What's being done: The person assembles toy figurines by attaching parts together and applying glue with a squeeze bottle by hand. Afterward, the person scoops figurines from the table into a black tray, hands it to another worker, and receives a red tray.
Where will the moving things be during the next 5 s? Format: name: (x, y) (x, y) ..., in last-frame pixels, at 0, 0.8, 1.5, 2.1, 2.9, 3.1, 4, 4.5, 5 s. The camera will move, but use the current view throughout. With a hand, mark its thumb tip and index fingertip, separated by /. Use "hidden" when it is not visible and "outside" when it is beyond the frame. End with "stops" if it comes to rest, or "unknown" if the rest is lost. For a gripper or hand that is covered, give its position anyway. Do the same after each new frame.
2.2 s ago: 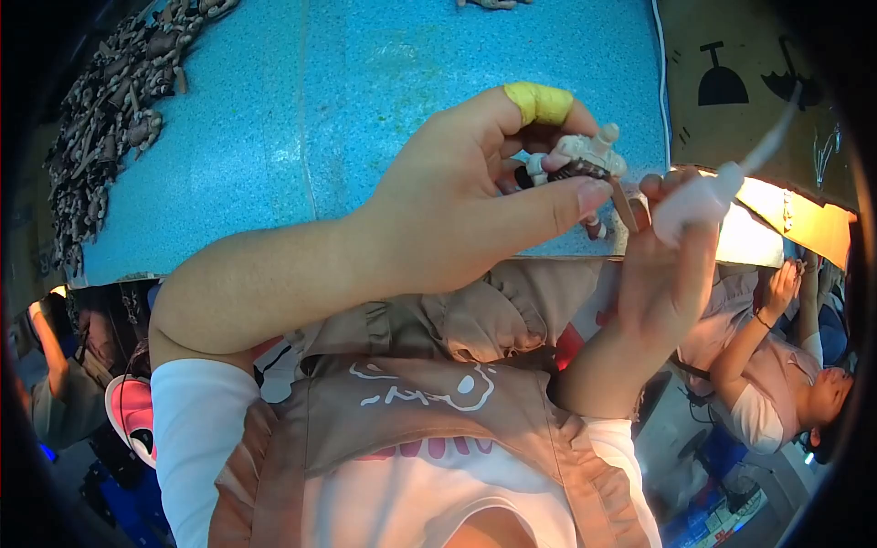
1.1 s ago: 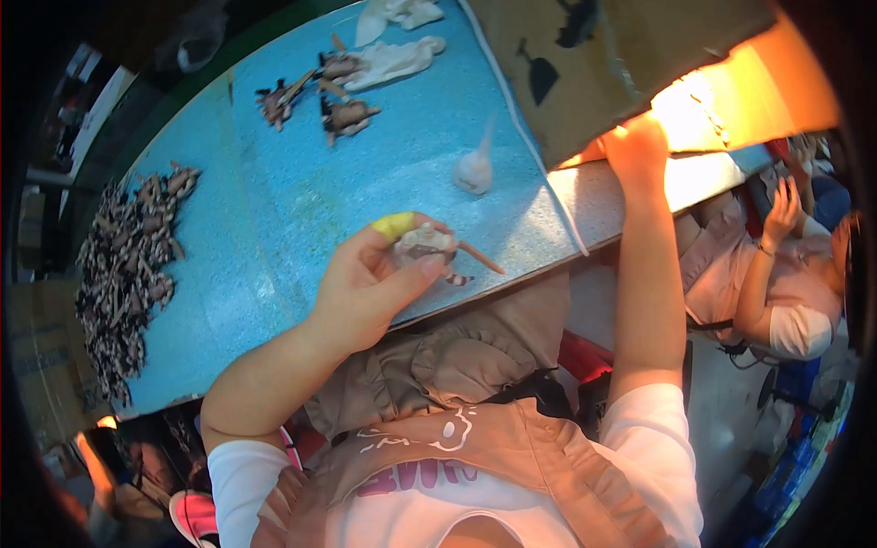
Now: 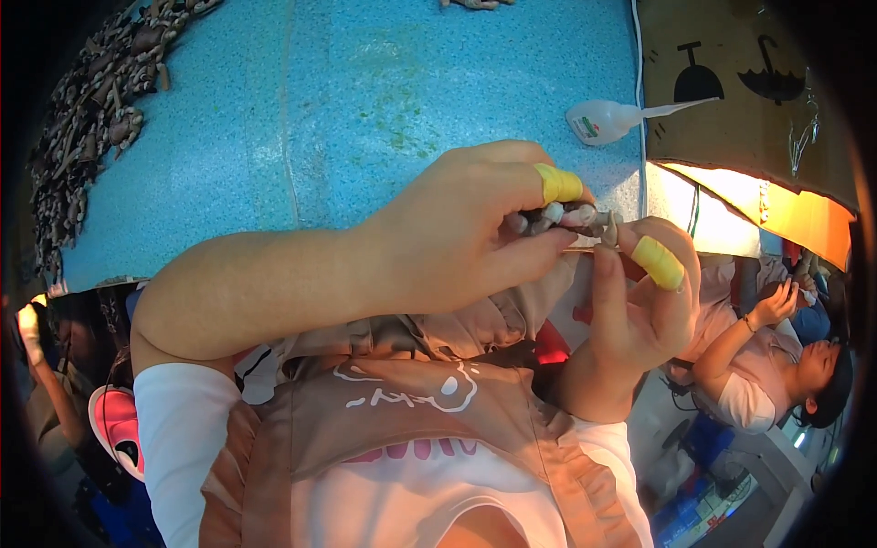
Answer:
gray-brown toy figurine: (559, 219) (573, 237) (576, 236) (557, 238) (586, 234) (586, 230) (596, 236) (566, 217) (555, 212)
small beige figurine part: (610, 230) (613, 250) (599, 250) (561, 257) (598, 209) (599, 205) (615, 210) hidden hidden
left hand: (550, 245)/(579, 207) (554, 255)/(593, 219) (553, 266)/(600, 219) (529, 250)/(580, 214) (577, 276)/(584, 196) (558, 283)/(584, 189) (552, 287)/(596, 181) (564, 238)/(596, 161) (555, 233)/(588, 165)
right hand: (595, 244)/(633, 235) (589, 261)/(627, 254) (590, 270)/(612, 259) (568, 250)/(591, 236) (547, 284)/(614, 198) (550, 286)/(612, 196) (576, 301)/(636, 196) (550, 244)/(597, 206) (547, 238)/(584, 203)

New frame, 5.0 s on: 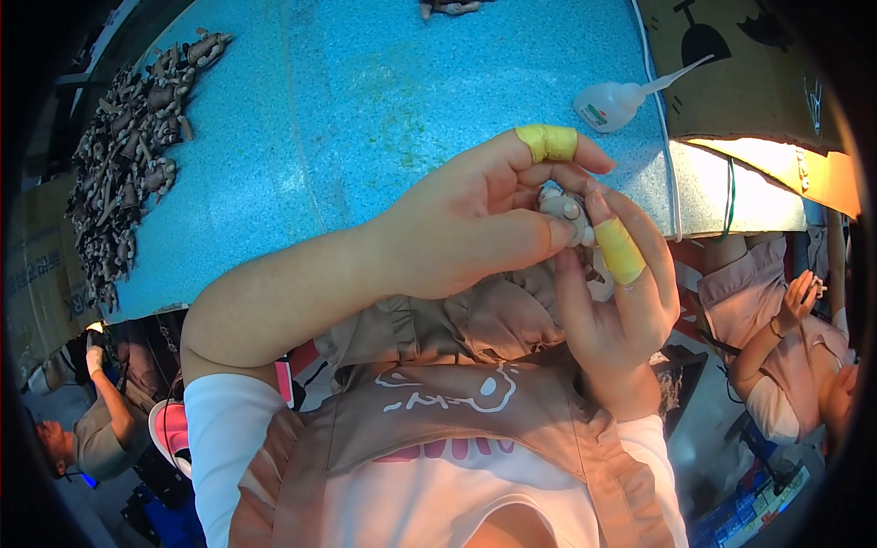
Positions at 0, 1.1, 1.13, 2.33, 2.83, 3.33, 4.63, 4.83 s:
gray-brown toy figurine: (567, 214) (571, 211) (570, 211) (582, 236) (476, 79) hidden hidden hidden
left hand: (564, 237)/(598, 159) (563, 233)/(598, 159) (562, 231)/(597, 158) (542, 254)/(620, 181) (478, 102)/(489, 48) (457, 268)/(491, 189) (515, 337)/(572, 288) (471, 59)/outside
right hand: (566, 239)/(593, 201) (564, 237)/(595, 204) (565, 236)/(594, 203) (574, 265)/(615, 199) (593, 265)/(614, 219) (539, 324)/(548, 267) (599, 256)/(638, 198) (612, 150)/(671, 100)

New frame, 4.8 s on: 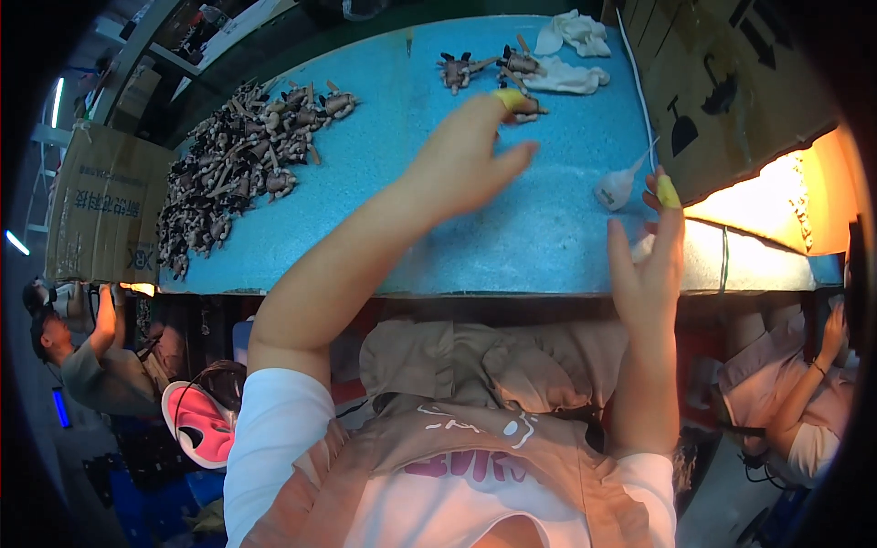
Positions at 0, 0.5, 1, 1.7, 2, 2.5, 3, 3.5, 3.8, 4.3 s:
translucent glue squeeze bottle: (615, 188) (632, 193) (646, 238) (662, 335) (657, 334) (650, 329) (651, 334) (699, 347) (699, 296) (669, 338)
gray-brown toy figurine: (525, 110) (555, 131) (589, 206) (584, 227) stops
left hand: (529, 154)/(526, 108) (540, 121)/(547, 107) (591, 227)/(594, 192) (590, 251)/(598, 208) stops
right hand: (619, 220)/(658, 177) (617, 205)/(638, 182) (657, 260)/(679, 219) (693, 386)/(717, 349) (687, 387)/(712, 356) (681, 382)/(700, 359) (680, 388)/(698, 367) (748, 390)/(751, 319) (750, 315)/(728, 265) (705, 381)/(737, 345)

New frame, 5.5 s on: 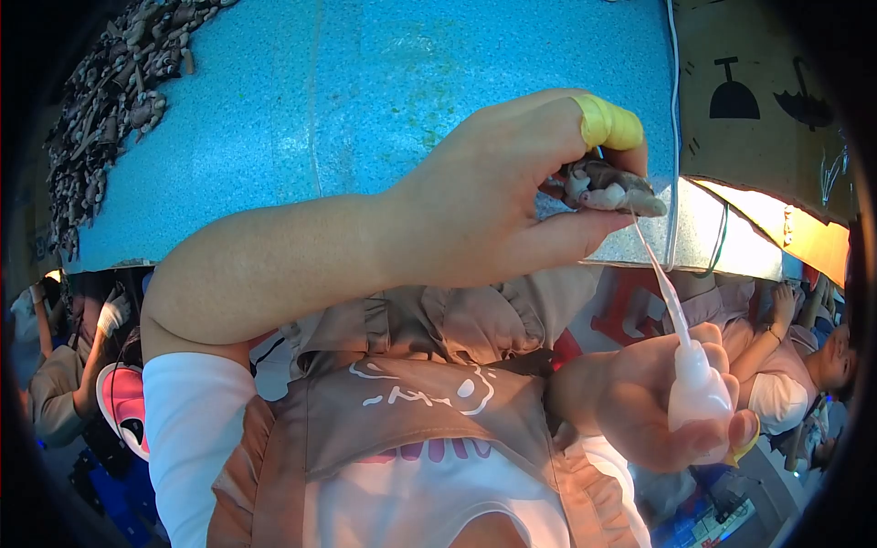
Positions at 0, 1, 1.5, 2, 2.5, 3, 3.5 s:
translucent glue squeeze bottle: (699, 396) (697, 397) (740, 344) (631, 126) (638, 131) stops
gray-brown toy figurine: (608, 188) (600, 184) (603, 163) (555, 157) (563, 169) (565, 184) (602, 224)
small beige figurine part: hidden hidden hidden hidden hidden (747, 182) (698, 261)
left hand: (602, 214)/(632, 163) (586, 213)/(619, 155) (585, 201)/(606, 140) (557, 180)/(565, 122) (564, 194)/(578, 141) (561, 198)/(585, 150) (587, 253)/(623, 208)
right hand: (722, 453)/(732, 423) (715, 450)/(733, 415) (757, 390)/(779, 335) (606, 144)/(634, 131) (741, 162)/(735, 159) (750, 187)/(753, 191) (674, 265)/(714, 257)

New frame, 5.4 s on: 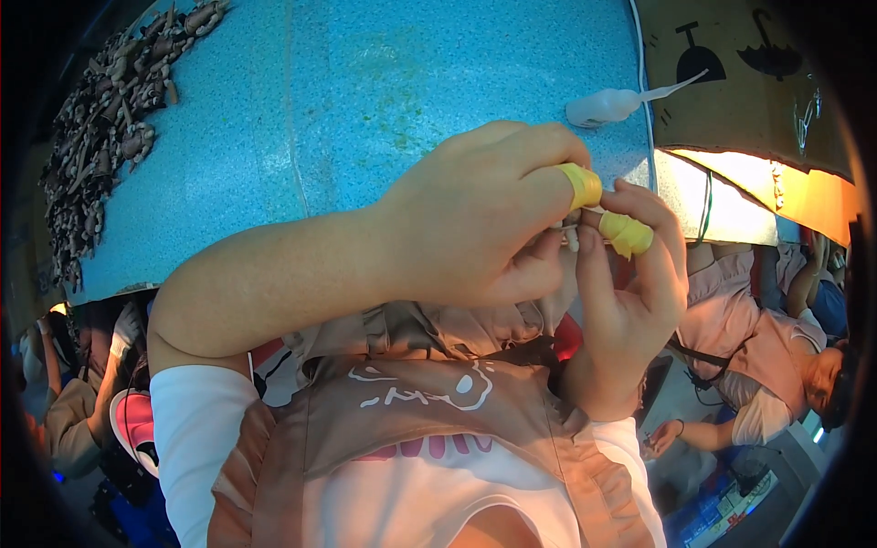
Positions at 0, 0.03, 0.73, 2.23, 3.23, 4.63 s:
gray-brown toy figurine: (567, 219) (571, 219) (591, 213) (578, 211) (582, 210) (572, 154)
small beige figurine part: (571, 237) (577, 238) (602, 187) hidden hidden hidden
left hand: (545, 236)/(598, 195) (551, 234)/(601, 193) (578, 253)/(599, 165) (580, 228)/(611, 149) (578, 232)/(612, 156) (572, 139)/(603, 138)
right hand: (584, 236)/(605, 218) (582, 236)/(607, 216) (560, 268)/(613, 181) (562, 238)/(606, 198) (567, 236)/(611, 195) (603, 134)/(645, 96)

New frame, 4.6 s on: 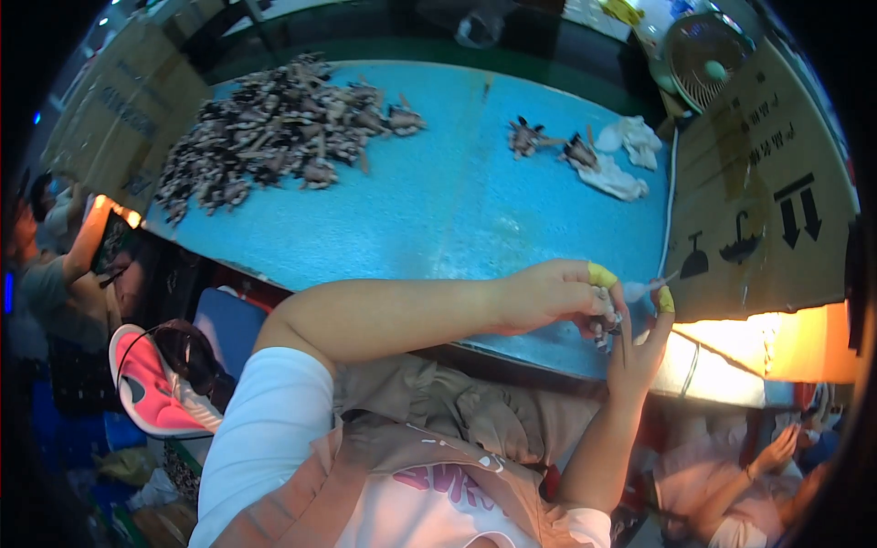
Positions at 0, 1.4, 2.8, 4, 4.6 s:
translucent glue squeeze bottle: (634, 292) (642, 302) (634, 418) (642, 423) (645, 424)
gray-brown toy figurine: (525, 137) (589, 252) (599, 326) stops
left hand: (605, 306)/(623, 308) (590, 269)/(598, 249) (589, 341)/(608, 311) stops
right hand: (627, 310)/(660, 286) (624, 308)/(653, 285) (651, 443)/(669, 431) (660, 434)/(672, 438) (660, 437)/(679, 438)

